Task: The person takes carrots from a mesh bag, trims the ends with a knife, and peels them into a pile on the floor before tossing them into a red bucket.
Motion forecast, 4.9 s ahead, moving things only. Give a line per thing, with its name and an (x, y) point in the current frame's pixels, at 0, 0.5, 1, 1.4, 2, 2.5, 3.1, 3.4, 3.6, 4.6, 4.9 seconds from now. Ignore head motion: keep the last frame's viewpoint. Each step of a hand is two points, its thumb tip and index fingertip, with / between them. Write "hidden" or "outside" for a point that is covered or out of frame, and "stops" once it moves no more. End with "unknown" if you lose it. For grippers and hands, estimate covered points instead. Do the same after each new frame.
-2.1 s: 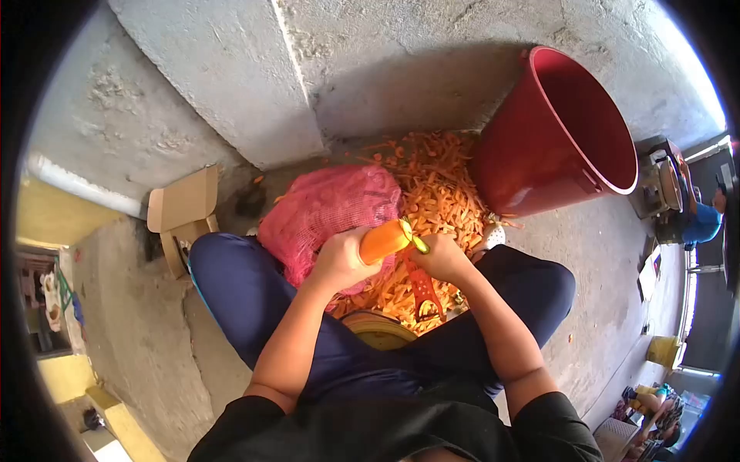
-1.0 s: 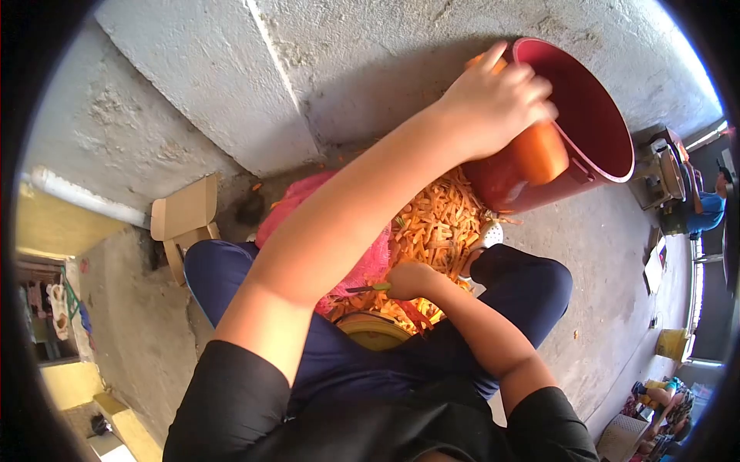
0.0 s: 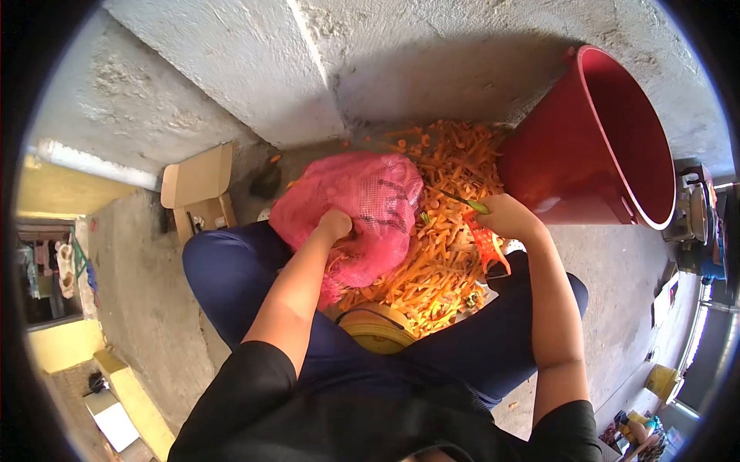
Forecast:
carrot with long green stalks: hidden hidden hidden (346, 243) (364, 247) (300, 245) (208, 305) (338, 296) (375, 294) (399, 325) (387, 295)
green-handled knife: (467, 202) (459, 201) (457, 201) (462, 199) (459, 206) (458, 210) (505, 215) (530, 216) (512, 236) (533, 196) (477, 248)
orange plastic grater-peeler: (486, 243) (477, 238) (477, 239) (479, 238) (475, 246) (471, 252) (479, 254) (487, 248) (467, 264) (492, 212) (420, 266)
left hand: (346, 224)/(344, 224) (349, 249)/(356, 241) (356, 249)/(360, 243) (344, 234)/(345, 221) (354, 217)/(367, 222) (320, 249)/(300, 229) (151, 253)/(189, 238) (312, 259)/(347, 262) (359, 261)/(390, 272) (393, 293)/(420, 309) (380, 266)/(407, 275)
right hand: (477, 219)/(480, 215) (468, 216)/(475, 212) (467, 216)/(471, 212) (472, 216)/(476, 210) (466, 223)/(470, 216) (464, 230)/(469, 221) (489, 230)/(488, 236) (501, 221)/(492, 219) (473, 239)/(470, 237) (508, 195)/(518, 198) (429, 245)/(437, 241)

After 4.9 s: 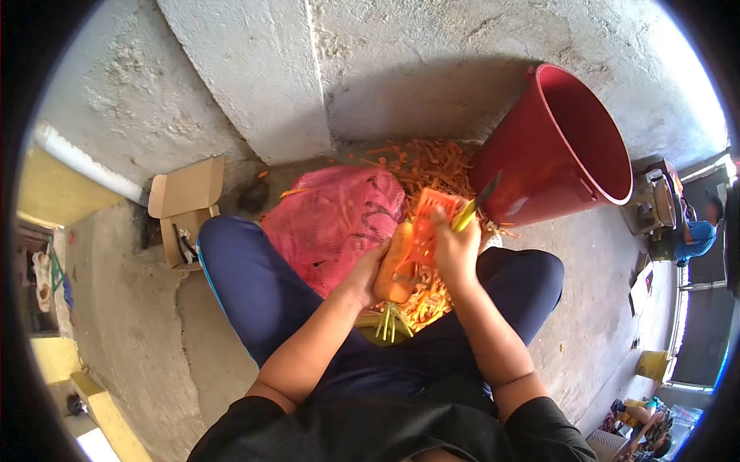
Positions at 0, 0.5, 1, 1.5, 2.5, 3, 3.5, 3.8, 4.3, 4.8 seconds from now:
green-handled knife: (473, 207) (436, 234) (441, 227) (501, 182) (474, 202) (441, 232) (470, 215) (438, 235) (484, 202) (444, 237)
orange plastic grater-peeler: (429, 228) (405, 252) (410, 249) (461, 198) (436, 222) (407, 252) (426, 235) (407, 254) (440, 221) (409, 254)
right hand: (436, 208)/(440, 206) (409, 229)/(421, 217) (415, 227)/(426, 217) (474, 178)/(478, 182) (447, 204)/(450, 203) (415, 232)/(425, 221) (437, 215)/(442, 209) (412, 232)/(423, 220) (451, 202)/(456, 198) (416, 232)/(426, 221)

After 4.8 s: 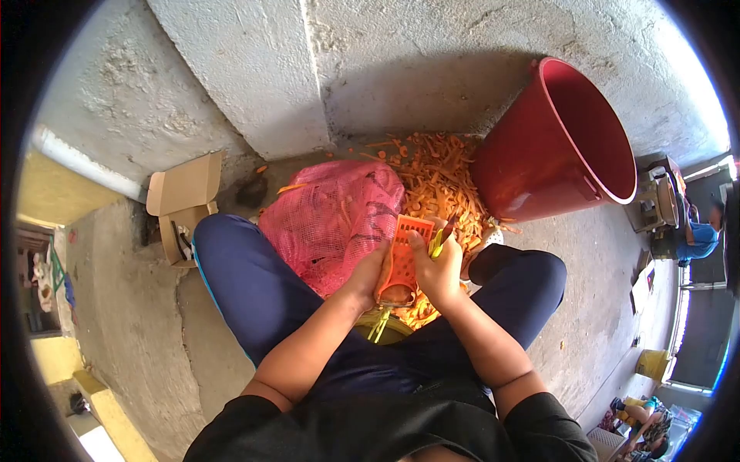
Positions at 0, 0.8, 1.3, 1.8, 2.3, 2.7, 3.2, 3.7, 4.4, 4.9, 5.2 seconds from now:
carrot with long green stalks: (394, 281) (392, 276) (403, 290) (393, 280) (401, 288) (392, 271) (397, 259) (407, 284) (395, 276) (392, 279) (392, 282)
green-handled knife: (441, 238) (440, 235) (503, 179) (436, 231) (499, 176) (441, 223) (450, 216) (501, 182) (447, 223) (506, 185) (435, 240)
orange plastic grater-peeler: (405, 255) (403, 253) (472, 192) (400, 252) (469, 189) (404, 246) (414, 240) (466, 193) (410, 243) (463, 199) (397, 258)
left hand: (387, 240)/(412, 245) (383, 240)/(406, 242) (398, 258)/(418, 268) (389, 245)/(410, 247) (394, 256)/(417, 272) (382, 231)/(410, 238) (385, 232)/(410, 233) (403, 255)/(423, 268) (389, 237)/(414, 244) (386, 247)/(411, 260) (385, 242)/(411, 248)
right hand: (412, 233)/(423, 221) (410, 232)/(423, 220) (486, 177)/(494, 178) (408, 230)/(418, 220) (483, 174)/(489, 176) (412, 222)/(421, 213) (425, 214)/(432, 210) (481, 175)/(486, 179) (421, 219)/(432, 209) (479, 180)/(483, 181) (406, 234)/(417, 222)

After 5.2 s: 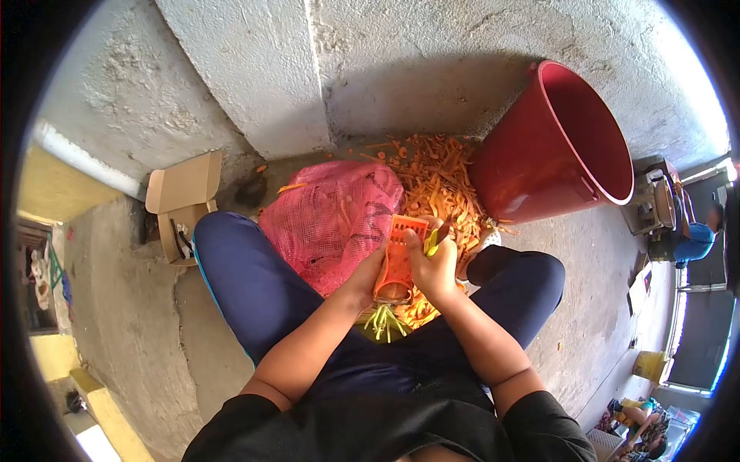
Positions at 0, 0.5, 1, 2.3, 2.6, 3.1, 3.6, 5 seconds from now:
carrot with long green stalks: (392, 280) (396, 271) (398, 275) (397, 273) (390, 247) (399, 256) (403, 265) (416, 282)
green-handled knife: (436, 237) (498, 187) (439, 227) (490, 189) (426, 229) (424, 246) (422, 256) hidden
orange plastic grater-peeler: (399, 254) (458, 199) (406, 247) (461, 203) (440, 265) (439, 272) (440, 279) hidden
left hand: (386, 240)/(411, 246) (387, 244)/(410, 257) (387, 238)/(410, 246) (408, 261)/(410, 249) (406, 262)/(393, 239) (412, 275)/(409, 246) (409, 281)/(410, 257) (427, 295)/(424, 271)
right hand: (407, 230)/(418, 219) (470, 183)/(474, 183) (414, 225)/(424, 218) (471, 185)/(478, 186) (425, 245)/(428, 236) (423, 258)/(422, 248) (420, 261)/(417, 251) (390, 271)/(390, 269)

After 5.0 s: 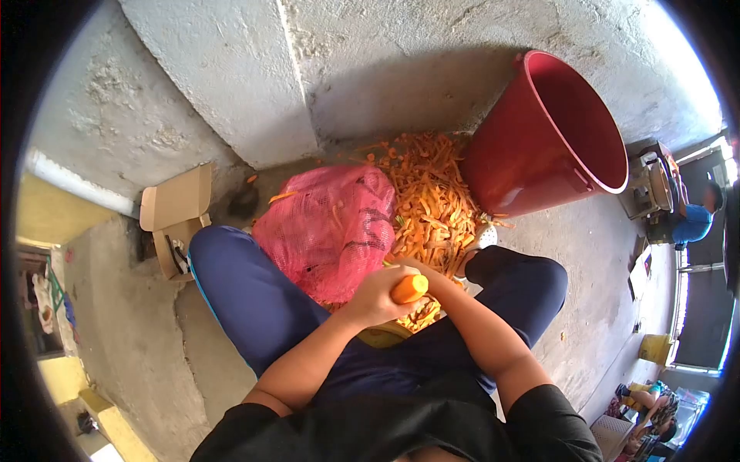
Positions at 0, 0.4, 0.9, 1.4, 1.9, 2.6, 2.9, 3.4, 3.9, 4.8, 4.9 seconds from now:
carrot with long green stalks: (408, 289) (381, 252) (393, 267) (369, 244) (375, 248) (378, 253) (380, 256) (378, 251) (406, 272) (587, 113) (566, 125)
green-handled knife: hidden (431, 207) (446, 208) (401, 246) (396, 250) (400, 253) (403, 255) (400, 249) (395, 255) (384, 265) (405, 245)
orange plastic grater-peeler: hidden hidden (429, 255) (415, 279) (416, 285) (411, 286) (411, 288) (409, 286) (416, 291) (428, 301) (435, 280)
left hand: (421, 302)/(416, 278) (381, 265)/(373, 237) (393, 292)/(387, 254) (381, 262)/(370, 235) (386, 267)/(378, 239) (385, 268)/(376, 242) (387, 273)/(379, 248) (385, 267)/(374, 243) (410, 292)/(410, 258) (545, 111)/(545, 91) (436, 149)/(429, 141)
right hand: (384, 276)/(385, 273) (413, 221)/(410, 225) (429, 220)/(415, 224) (414, 261)/(410, 252) (407, 261)/(403, 249) (409, 264)/(407, 258) (410, 266)/(410, 264) (400, 259)/(401, 252) (383, 278)/(380, 270) (402, 277)/(405, 274) (422, 260)/(427, 258)

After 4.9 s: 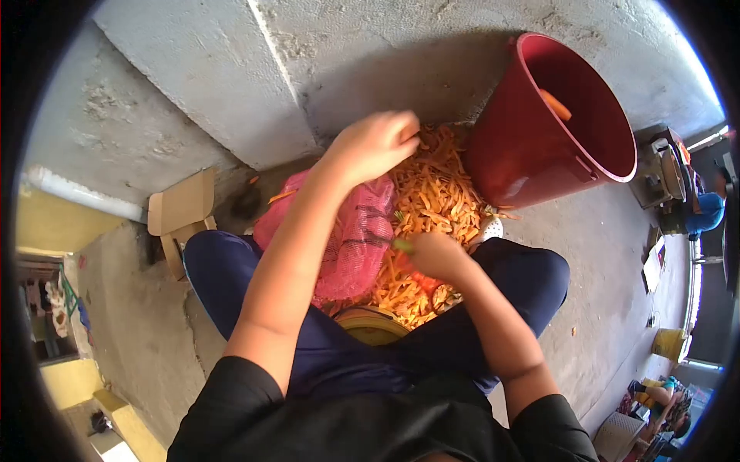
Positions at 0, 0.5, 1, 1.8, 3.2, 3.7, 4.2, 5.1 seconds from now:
carrot with short stem stub: hidden hidden hidden hidden (324, 279) (377, 257) (359, 253) (366, 265)
green-handled knife: (392, 243) (426, 184) (402, 177) (394, 180) (446, 169) (487, 191) (445, 192) (411, 218)
orange plastic grater-peeler: (423, 278) (448, 221) (425, 206) (416, 205) (433, 210) (464, 225) (419, 231) (377, 249)
pink mesh bag of carrots: (335, 231) (327, 223) (329, 215) (329, 218) (308, 233) stops
left hand: (412, 143)/(405, 135) (332, 257)/(333, 255) (317, 218)/(316, 206) (296, 217)/(293, 211) (281, 315)/(300, 255) (335, 271)/(360, 241) (338, 254)/(367, 239) (359, 244)/(385, 246)
right hand: (409, 259)/(416, 256) (433, 195)/(441, 193) (408, 185)/(416, 183) (402, 188)/(405, 183) (426, 183)/(423, 191) (465, 190)/(457, 199) (415, 205)/(411, 202) (377, 228)/(383, 222)

